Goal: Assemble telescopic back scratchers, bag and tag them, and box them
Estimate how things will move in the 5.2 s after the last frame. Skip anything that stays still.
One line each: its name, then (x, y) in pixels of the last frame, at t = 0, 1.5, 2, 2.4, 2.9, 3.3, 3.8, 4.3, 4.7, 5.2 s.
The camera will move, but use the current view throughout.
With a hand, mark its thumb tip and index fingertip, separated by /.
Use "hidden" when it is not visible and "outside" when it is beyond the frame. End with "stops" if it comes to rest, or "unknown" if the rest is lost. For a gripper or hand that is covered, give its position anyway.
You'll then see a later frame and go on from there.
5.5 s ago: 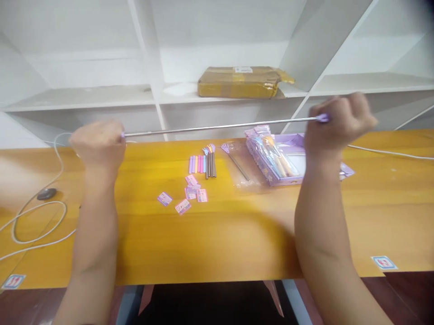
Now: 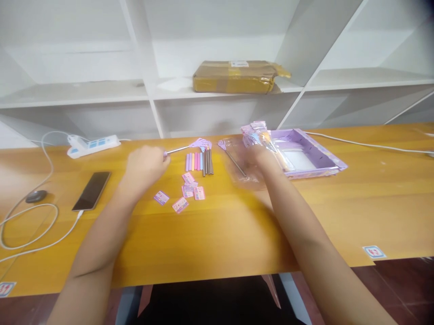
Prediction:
purple telescopic back scratcher: (176, 150) (201, 135) (221, 127) (217, 134) (219, 131) (233, 133) (225, 152) (215, 156) (201, 153) (176, 141)
clear plastic bag: hidden (193, 133) (167, 120) (114, 151) (135, 135) (106, 134) (121, 136) (120, 131) (125, 129) (93, 123)
left hand: (167, 157)/(161, 163) (213, 166)/(206, 171) (204, 156)/(201, 159) (175, 162)/(173, 161) (181, 151)/(185, 133) (169, 129)/(164, 126) (166, 130)/(161, 124) (187, 145)/(184, 136) (184, 142)/(181, 137) (169, 134)/(163, 131)

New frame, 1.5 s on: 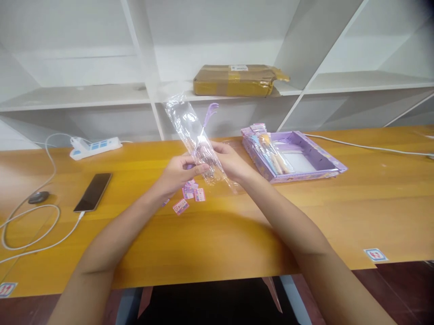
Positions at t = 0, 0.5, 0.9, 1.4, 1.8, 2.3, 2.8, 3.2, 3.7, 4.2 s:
purple telescopic back scratcher: (201, 137) (221, 129) (217, 137) (219, 133) (233, 135) (225, 154) (215, 158) (201, 155) (177, 143) (164, 144)
clear plastic bag: (193, 135) (169, 122) (117, 152) (137, 137) (110, 136) (124, 138) (123, 134) (128, 132) (98, 126) (134, 141)
left hand: (213, 167)/(206, 172) (204, 158)/(201, 160) (176, 164)/(174, 163) (182, 153)/(186, 135) (170, 132)/(166, 128) (167, 132)/(163, 127) (187, 147)/(185, 138) (185, 144)/(182, 139) (170, 136)/(165, 133) (185, 145)/(181, 142)
right hand: (198, 151)/(198, 154) (215, 130)/(214, 136) (214, 147)/(206, 151) (200, 154)/(206, 148) (235, 143)/(244, 156) (228, 159)/(233, 171) (215, 162)/(213, 162) (210, 161)/(205, 153) (220, 156)/(222, 163) (210, 161)/(211, 159)

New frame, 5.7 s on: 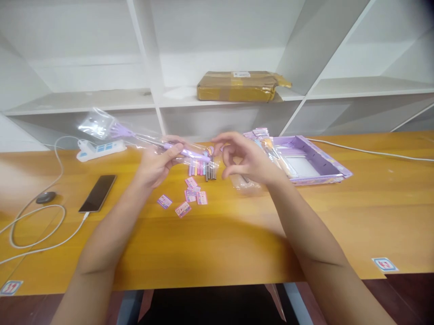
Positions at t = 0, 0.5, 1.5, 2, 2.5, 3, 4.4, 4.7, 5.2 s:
purple telescopic back scratcher: (159, 144) (168, 147) (184, 141) (180, 138) (181, 138) (205, 166) (195, 212) (196, 213) (197, 216)
clear plastic bag: (149, 141) (158, 142) (177, 132) (174, 130) (176, 129) (208, 157) (194, 205) stops
pink tag card: (201, 198) (201, 198) (201, 198) (201, 198) (201, 198) hidden (202, 198) (206, 194) (208, 149)
left hand: (185, 145)/(181, 143) (192, 152)/(187, 148) (211, 182)/(208, 163) (213, 178)/(205, 160) (207, 182)/(203, 159) (202, 209)/(214, 193) (192, 161)/(188, 161) (191, 159)/(189, 158) (195, 159)/(195, 160)
right hand: (215, 176)/(211, 148) (215, 170)/(213, 177) (206, 175)/(212, 164) (204, 170)/(212, 158) (206, 172)/(204, 162) (204, 158)/(209, 153) (210, 202)/(204, 196) (209, 191)/(208, 189) (212, 147)/(215, 141)

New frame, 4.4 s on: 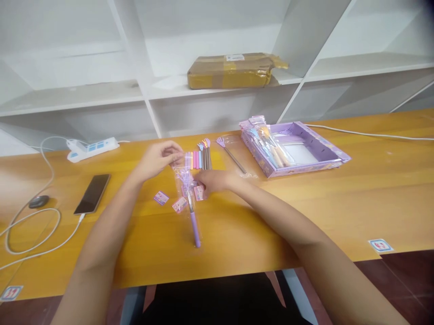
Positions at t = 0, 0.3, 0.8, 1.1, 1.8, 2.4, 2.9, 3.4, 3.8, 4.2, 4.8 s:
purple telescopic back scratcher: (191, 208) (192, 209) (193, 212) (194, 214) (196, 212) (197, 214) (199, 218) (199, 214) (202, 214) (202, 209) (201, 210)
clear plastic bag: (189, 200) (190, 202) (191, 203) (192, 205) (194, 203) (196, 204) (196, 207) (198, 205) stops
pink tag card: (199, 192) (202, 189) (199, 142) (197, 144) (198, 146) (195, 153) (193, 161) (191, 162) (192, 161) stops
left hand: (184, 156)/(181, 156) (183, 153)/(181, 152) (187, 153)/(187, 155) (188, 153)/(190, 153) (186, 149)/(192, 150) (185, 150)/(195, 152) (184, 150)/(195, 151) (183, 149)/(191, 147) (188, 156)/(194, 149) (193, 166)/(193, 144) (192, 168)/(192, 161)
right hand: (207, 196)/(200, 191) (205, 185)/(203, 184) (204, 139)/(207, 133) (202, 142)/(203, 138) (204, 141)/(205, 140) (199, 147)/(199, 146) (198, 153)/(191, 158) (198, 155)/(190, 160) (198, 154)/(195, 139) (194, 155)/(195, 151) (194, 159)/(197, 160)

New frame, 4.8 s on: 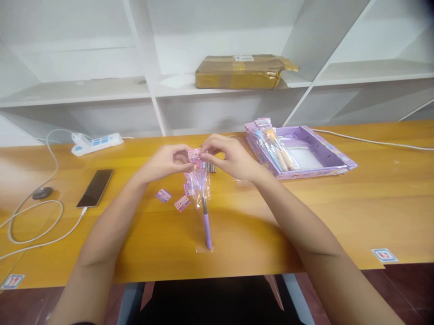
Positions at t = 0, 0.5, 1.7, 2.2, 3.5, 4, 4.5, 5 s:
purple telescopic back scratcher: (205, 209) (204, 213) (221, 158) (349, 98) hidden (292, 151) stops
clear plastic bag: (203, 201) (203, 203) (225, 145) (367, 76) hidden (291, 148) stops
pink tag card: (197, 156) (198, 157) (234, 105) (414, 9) hidden hidden hidden hidden
left hand: (197, 166)/(197, 160) (197, 161)/(195, 162) (184, 144)/(180, 138) (185, 148)/(182, 141) (182, 153)/(183, 144) (183, 156)/(184, 146) (181, 157)/(183, 151) (189, 166)/(192, 166)
right hand: (200, 157)/(203, 159) (196, 160)/(204, 152) (220, 152)/(221, 150) (350, 85)/(357, 88) unknown

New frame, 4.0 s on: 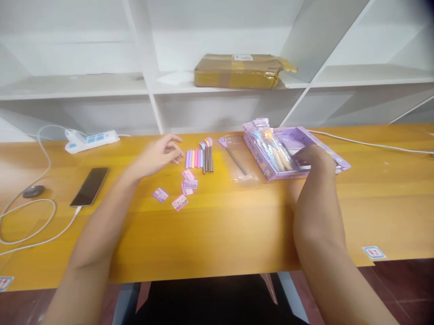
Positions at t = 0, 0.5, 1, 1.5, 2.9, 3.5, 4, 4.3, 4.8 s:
metal rod with purple claw: (233, 156) (233, 156) (233, 156) hidden hidden hidden (247, 106) (241, 106) hidden
purple handle grip: (187, 159) (187, 159) (187, 159) (177, 157) (178, 139) (176, 136) (172, 136) (169, 132) (165, 129)
left hand: (181, 154)/(181, 145) (178, 155)/(180, 149) (187, 165)/(190, 165) (175, 166)/(176, 165) (175, 145)/(180, 144) (171, 143)/(177, 141) (168, 142)/(175, 143) (164, 139)/(171, 139) (161, 136)/(168, 135)

